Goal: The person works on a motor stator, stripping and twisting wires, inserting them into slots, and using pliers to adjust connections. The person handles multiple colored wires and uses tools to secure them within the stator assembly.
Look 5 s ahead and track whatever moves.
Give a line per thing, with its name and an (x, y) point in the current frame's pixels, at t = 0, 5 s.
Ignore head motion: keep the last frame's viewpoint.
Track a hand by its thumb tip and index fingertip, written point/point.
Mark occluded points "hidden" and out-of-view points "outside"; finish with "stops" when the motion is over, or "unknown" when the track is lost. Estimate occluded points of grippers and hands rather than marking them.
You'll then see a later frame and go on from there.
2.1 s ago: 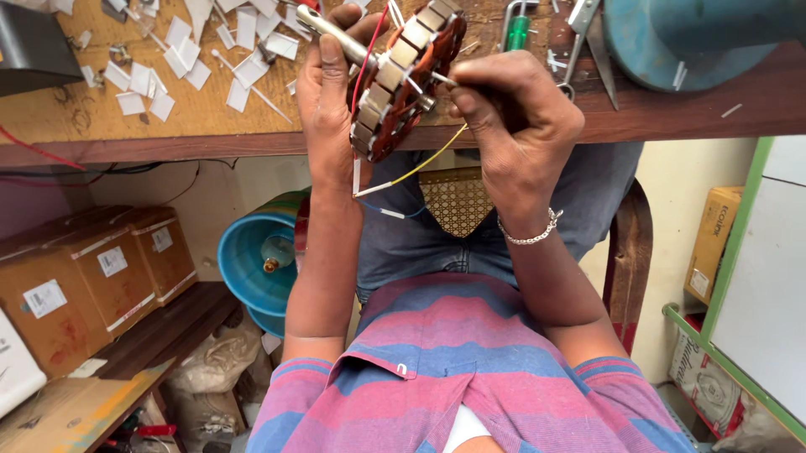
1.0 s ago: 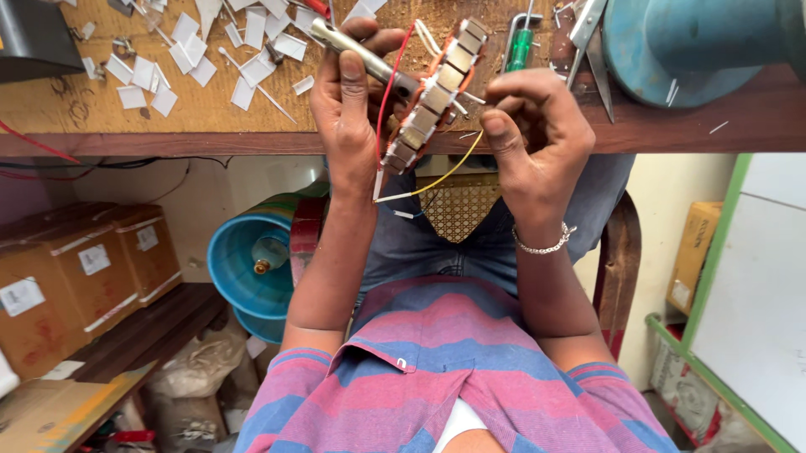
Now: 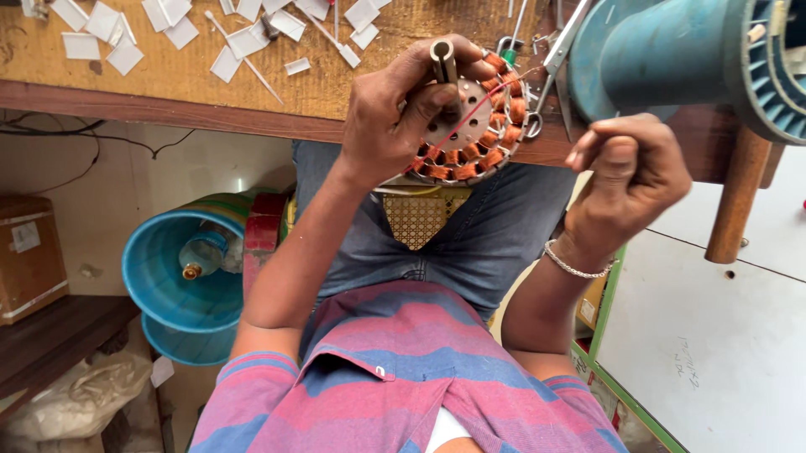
right hand: (613, 135)/(597, 125) (497, 115)/(495, 100)

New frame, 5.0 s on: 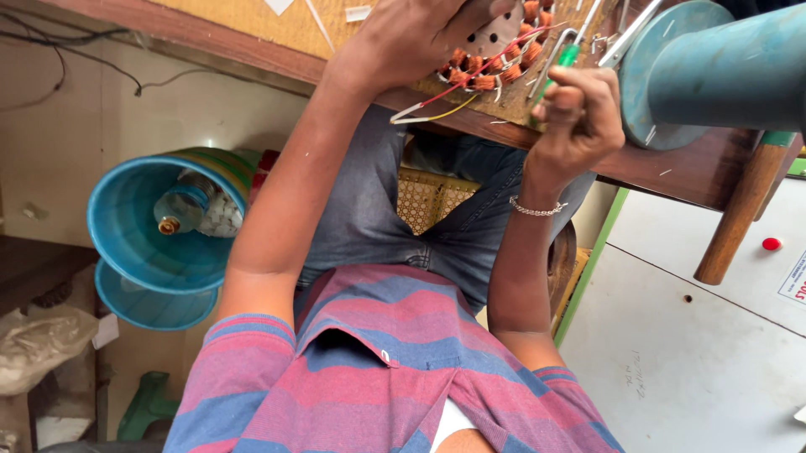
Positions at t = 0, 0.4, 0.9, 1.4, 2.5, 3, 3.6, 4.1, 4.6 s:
copper-wound motor stator: hidden (476, 22) (476, 22) (476, 22) (487, 24) (477, 49) stops
metal scissors: (620, 48) (620, 48) (620, 48) (620, 48) (620, 48) (598, 74) (597, 52) (646, 169) (470, 201)
yellow lead wire: hidden (455, 103) (492, 123) (466, 187) hidden hidden hidden (428, 147) (428, 147)
red lead wire: hidden (470, 65) (483, 93) (444, 65) (476, 103) (457, 89) (434, 72) (423, 79) (412, 86)
right hand: (555, 74)/(554, 60) (536, 71)/(543, 64) (478, 156)/(489, 137) (512, 202)/(515, 193) (589, 108)/(624, 75) (580, 123)/(633, 48) (603, 77)/(638, 22) (621, 161)/(644, 126) (466, 215)/(471, 195)

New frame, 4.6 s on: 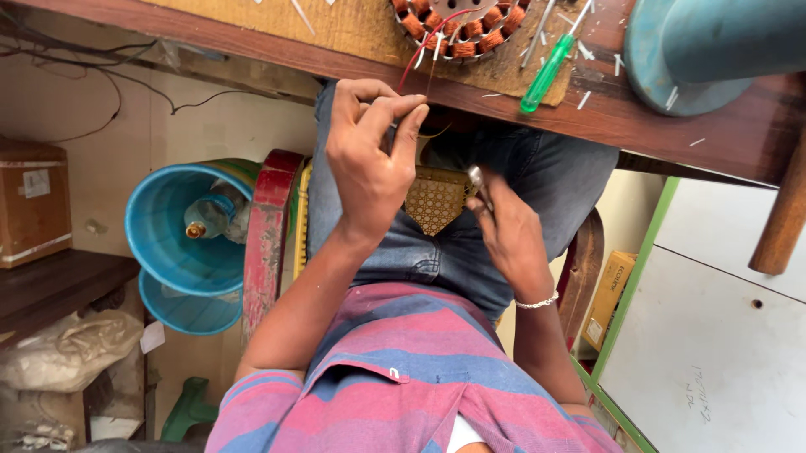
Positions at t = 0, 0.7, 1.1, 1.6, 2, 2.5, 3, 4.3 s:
metal scissors: (480, 186) (438, 134) (456, 103) (448, 99) (611, 48) outside stops
yellow lead wire: (435, 133) (435, 133) (435, 133) (435, 133) (435, 133) (435, 133) (439, 138) (466, 191)
red lead wire: (411, 65) (415, 78) (411, 82) (406, 82) (412, 88) stops
left hand: (424, 108)/(418, 101) (408, 116)/(411, 123) (413, 123)/(414, 132) (412, 126)/(416, 135) (443, 192)/(438, 190) (259, 141)/(271, 99) unknown
right hand: (476, 200)/(481, 180) (455, 134)/(443, 116) (465, 119)/(449, 107) (465, 121)/(449, 103) (583, 77)/(586, 62) (536, 120)/(527, 115) (453, 148)/(454, 138) (483, 191)/(479, 181)

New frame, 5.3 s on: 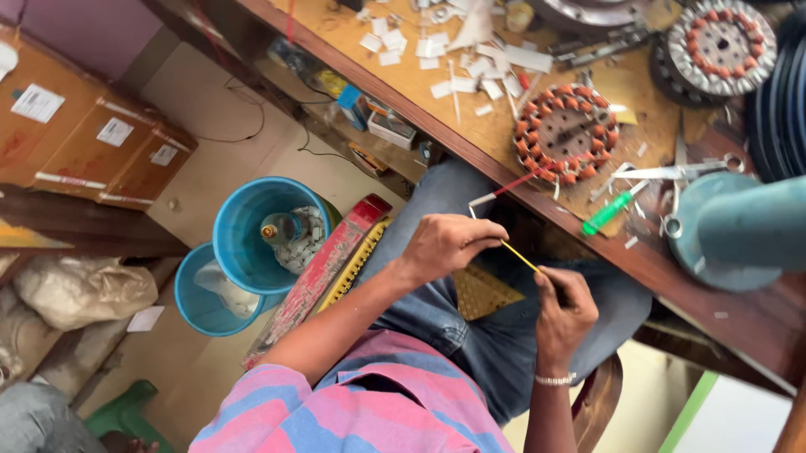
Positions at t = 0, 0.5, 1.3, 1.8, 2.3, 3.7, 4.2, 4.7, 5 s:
yellow lead wire: (519, 255) (458, 246) (476, 217) (483, 211) (484, 178) (598, 118) (613, 126) hidden hidden
left hand: (499, 244)/(502, 234) (490, 287)/(500, 265) (512, 255)/(526, 245) (510, 249)/(527, 242) (517, 234)/(526, 224) (575, 133)/(580, 121) (582, 149)/(607, 136) (577, 155)/(606, 135) (586, 152)/(600, 135)
right hand: (539, 270)/(543, 268) (501, 276)/(506, 273) (526, 256)/(530, 258) (524, 262)/(529, 264) (607, 262)/(608, 271) (608, 152)/(614, 144) (622, 164)/(632, 158) (640, 153)/(649, 149) (641, 151)/(646, 147)

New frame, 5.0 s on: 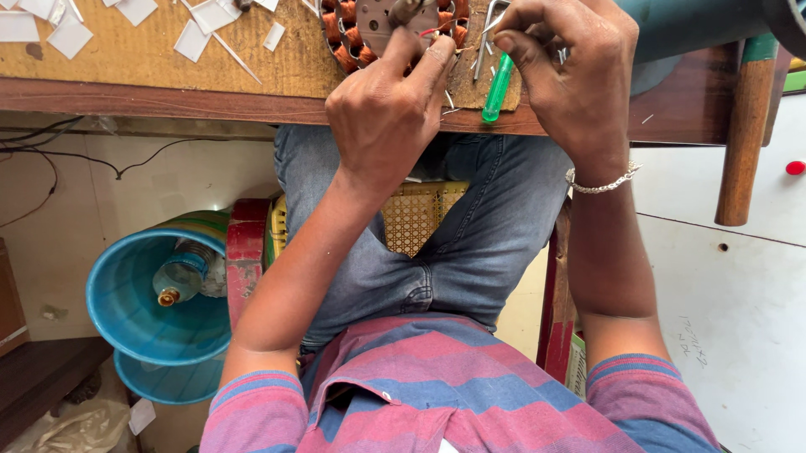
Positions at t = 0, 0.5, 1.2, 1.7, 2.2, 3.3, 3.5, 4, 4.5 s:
yellow lead wire: hidden hidden hidden hidden hidden hidden hidden (435, 80) (432, 132)
left hand: (442, 66)/(445, 37) (428, 67)/(444, 35) (440, 71)/(453, 44) (440, 53)/(453, 23) (446, 58)/(463, 25) (465, 48)/(467, 29) (469, 49)/(469, 30) (464, 45)/(466, 24) (460, 47)/(463, 26)
right hand: (504, 35)/(507, 30) (500, 45)/(506, 42) (483, 14)/(503, 38) (479, 39)/(487, 33) (493, 28)/(502, 24) (483, 16)/(486, 16) (485, 37)/(490, 30) (474, 36)/(479, 30) (473, 59)/(479, 52)

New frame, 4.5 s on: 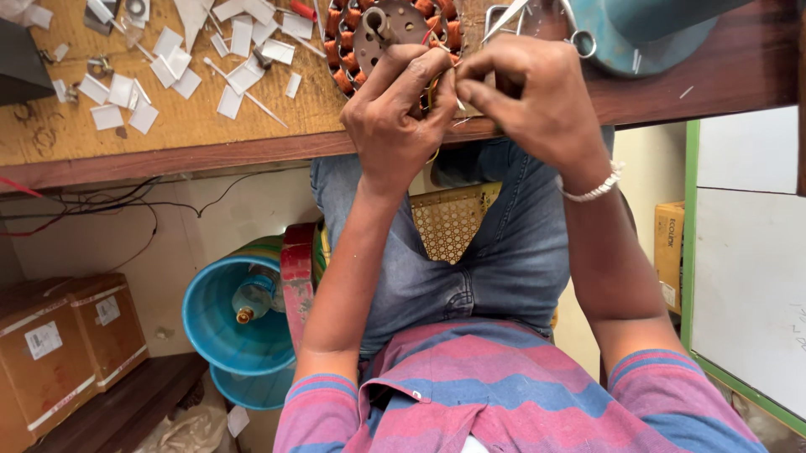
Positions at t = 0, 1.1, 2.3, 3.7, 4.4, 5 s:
green-handled screwdriver: (496, 106) (496, 106) (496, 106) (496, 106) (532, 69) hidden
yellow lead wire: (432, 154) (446, 154) (434, 154) hidden hidden (457, 124)
right hand: (463, 78)/(468, 70) (471, 44)/(474, 37) (458, 81)/(459, 71) (477, 72)/(481, 60) (496, 45)/(493, 39) (475, 31)/outside

